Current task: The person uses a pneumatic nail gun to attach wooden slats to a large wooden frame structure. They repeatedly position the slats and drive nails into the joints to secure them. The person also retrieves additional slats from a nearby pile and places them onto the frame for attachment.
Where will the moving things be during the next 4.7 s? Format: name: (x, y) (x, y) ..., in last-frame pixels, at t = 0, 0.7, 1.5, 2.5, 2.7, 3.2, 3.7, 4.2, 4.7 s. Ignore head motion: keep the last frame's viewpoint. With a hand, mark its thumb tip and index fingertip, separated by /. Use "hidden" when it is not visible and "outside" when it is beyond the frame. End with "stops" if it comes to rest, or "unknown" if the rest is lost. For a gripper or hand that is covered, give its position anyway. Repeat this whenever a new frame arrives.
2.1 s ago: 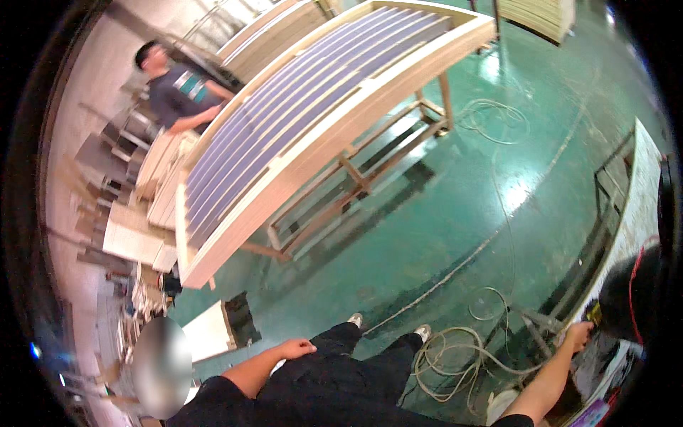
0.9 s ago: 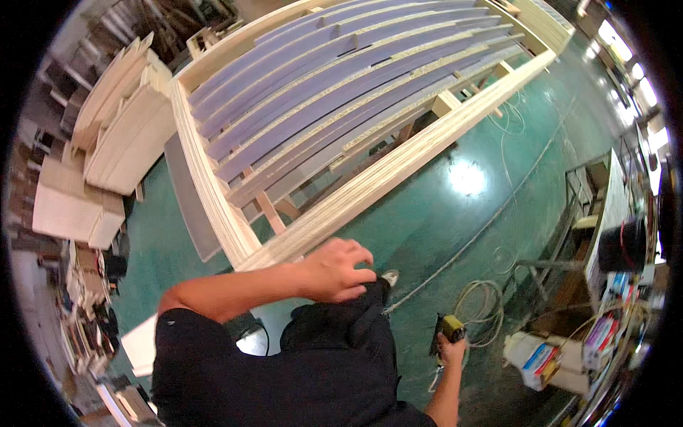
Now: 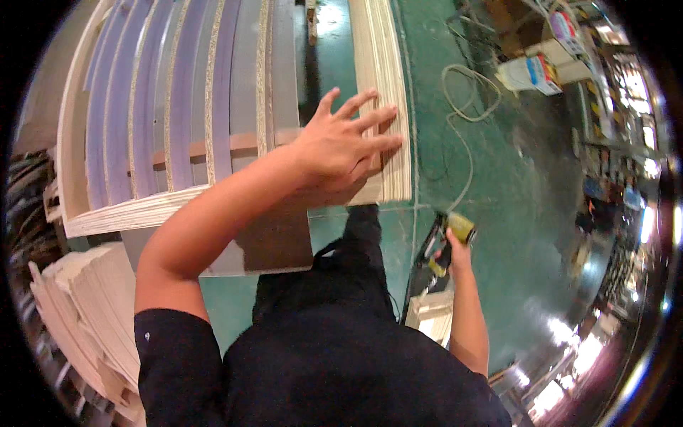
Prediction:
yellow pneumatic nail gun: (452, 232) (420, 215) (419, 213) (419, 229) (431, 251) (454, 215) (474, 112) (460, 103) (457, 135)
left hand: (370, 156)/(397, 139) (359, 149)/(394, 132) (366, 157)/(400, 140) (364, 161)/(398, 140) (374, 164)/(395, 139) (357, 180)/(370, 147) (379, 156)/(370, 133) (409, 161)/(401, 158) (375, 257)/(371, 257)
right hand: (449, 232)/(449, 233) (397, 230)/(405, 212) (392, 228)/(399, 221) (393, 242)/(403, 231) (407, 259)/(415, 248) (447, 222)/(452, 220) (467, 120)/(469, 120) (461, 110)/(462, 112) (455, 139)/(459, 141)

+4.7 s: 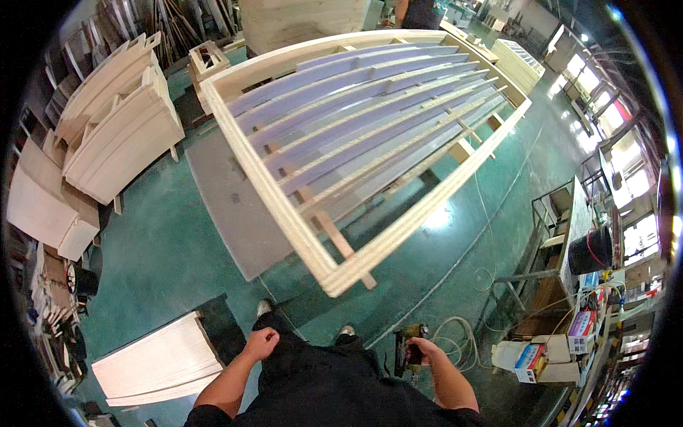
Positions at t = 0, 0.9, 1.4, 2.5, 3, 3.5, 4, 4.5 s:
yellow pneumatic nail gun: (411, 341) (254, 317) (226, 281) (178, 222) (185, 214) (183, 211) (182, 187) (179, 161)
left hand: (277, 337)/(275, 336) (192, 202)/(194, 203) (210, 103)/(215, 87) (213, 103)/(225, 86) (212, 99)/(225, 91) (211, 103)/(228, 98) (208, 103)/(225, 98) (206, 96)/(219, 96)
right hand: (407, 342)/(408, 346) (245, 330)/(245, 328) (212, 281)/(212, 286) (171, 217)/(167, 222) (176, 211)/(176, 217) (175, 207)/(175, 214) (174, 182)/(173, 189) (173, 152)/(178, 163)

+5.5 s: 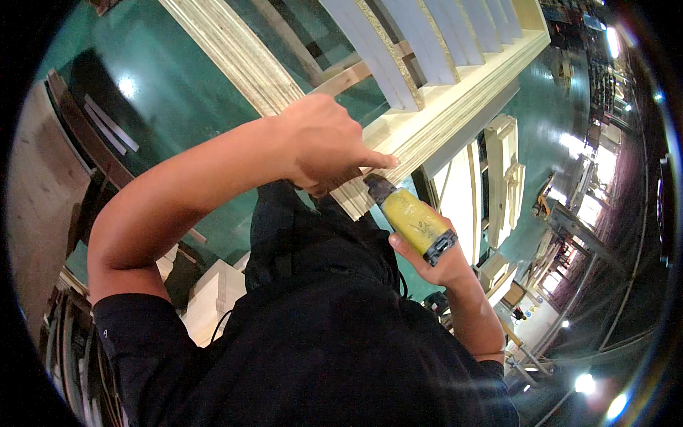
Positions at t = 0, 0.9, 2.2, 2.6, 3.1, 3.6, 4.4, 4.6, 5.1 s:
yellow pneumatic nail gun: (412, 220) (410, 223) (413, 226) (426, 233) (472, 202) (500, 151) (506, 101) (513, 59) outside
left hand: (324, 176)/(386, 165) (314, 179)/(385, 163) (309, 181)/(376, 152) (340, 207)/(360, 165) (341, 193)/(313, 165) (446, 73)/(428, 56) (527, 24)/(526, 16) (538, 17)/(537, 15) outside
right hand: (390, 240)/(396, 213) (392, 240)/(397, 220) (395, 241)/(402, 210) (414, 243)/(421, 213) (466, 211)/(471, 195) (497, 159)/(499, 149) (504, 108)/(505, 109) (511, 64)/(510, 62) outside

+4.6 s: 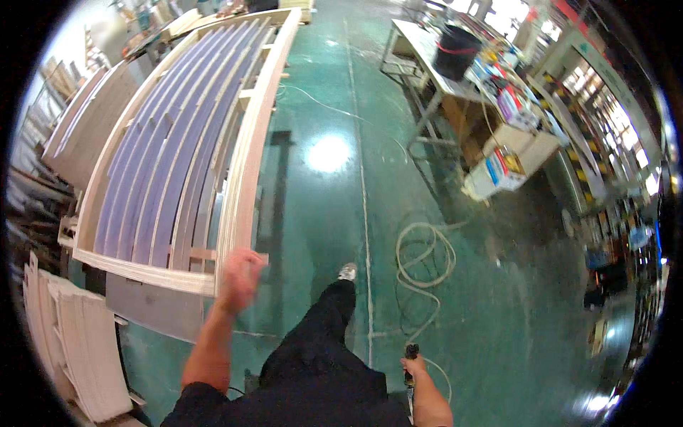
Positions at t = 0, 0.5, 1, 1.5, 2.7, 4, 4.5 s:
yellow pneumatic nail gun: (411, 354) (440, 251) (446, 107) (460, 106) hidden hidden hidden
stack of small plywood blocks: hidden hidden hidden hidden hidden (440, 20) (424, 14)
left hand: (260, 269)/(257, 264) (368, 189)/(361, 193) (335, 174)/(335, 178) (353, 117)/(351, 124) (414, 40)/(414, 42) (450, 64)/(451, 70) (457, 45)/(460, 46)
right hand: (397, 361)/(404, 358) (436, 254)/(437, 248) (439, 113)/(450, 106) (455, 111)/(462, 104) (448, 77)/(448, 81) (441, 14)/(435, 19) (427, 8)/(423, 11)

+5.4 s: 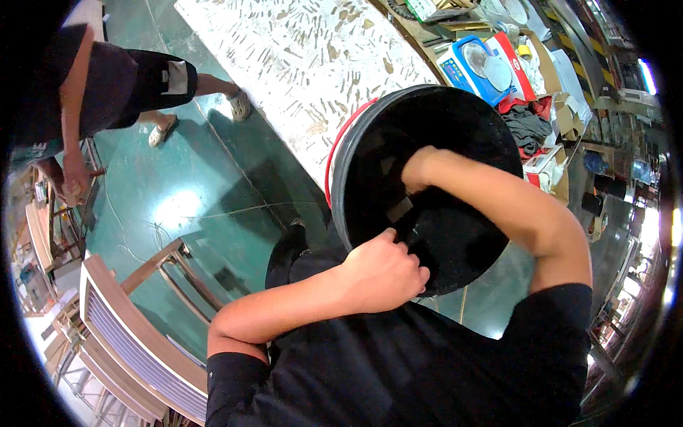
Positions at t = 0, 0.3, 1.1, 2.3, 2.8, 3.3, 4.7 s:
small plywood block: hidden hidden (279, 339) (248, 422) stops
left hand: (417, 289)/(402, 278) (419, 272)/(411, 272) (317, 353)/(294, 382) (257, 411)/(257, 416) (260, 410)/(259, 416) (262, 411)/(260, 417) (260, 412)/(253, 412)
right hand: (414, 196)/(413, 185) (416, 171)/(412, 157) (303, 330)/(289, 290) (178, 365)/(167, 363) (191, 373)/(173, 367) (193, 375)/(176, 367) (191, 366)/(169, 363)

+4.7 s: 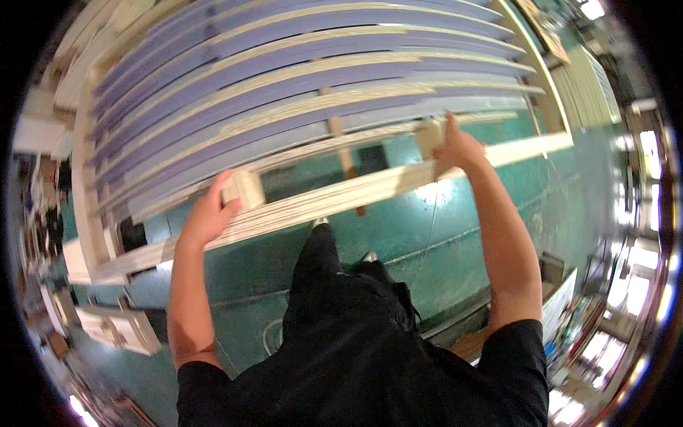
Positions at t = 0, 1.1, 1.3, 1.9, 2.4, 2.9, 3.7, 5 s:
yellow pneumatic nail gun: hidden (444, 376) (447, 376) (452, 311) (435, 247) (287, 219) (261, 211) (257, 218)
small plywood block: (244, 189) (237, 196) (237, 196) (237, 196) (238, 190) (242, 189) (242, 187) (260, 174)
left hand: (238, 202)/(229, 171) (366, 320)/(366, 311) (340, 306)/(336, 298) (313, 272)/(314, 264) (229, 207)/(236, 190) (238, 209)/(249, 192) (238, 214)/(246, 193) (260, 193)/(263, 182)
right hand: (433, 155)/(449, 111) (439, 373)/(445, 383) (442, 372)/(439, 379) (446, 318)/(451, 313) (423, 281)/(420, 249) (304, 238)/(286, 210) (276, 236)/(254, 201) (267, 237)/(252, 208)

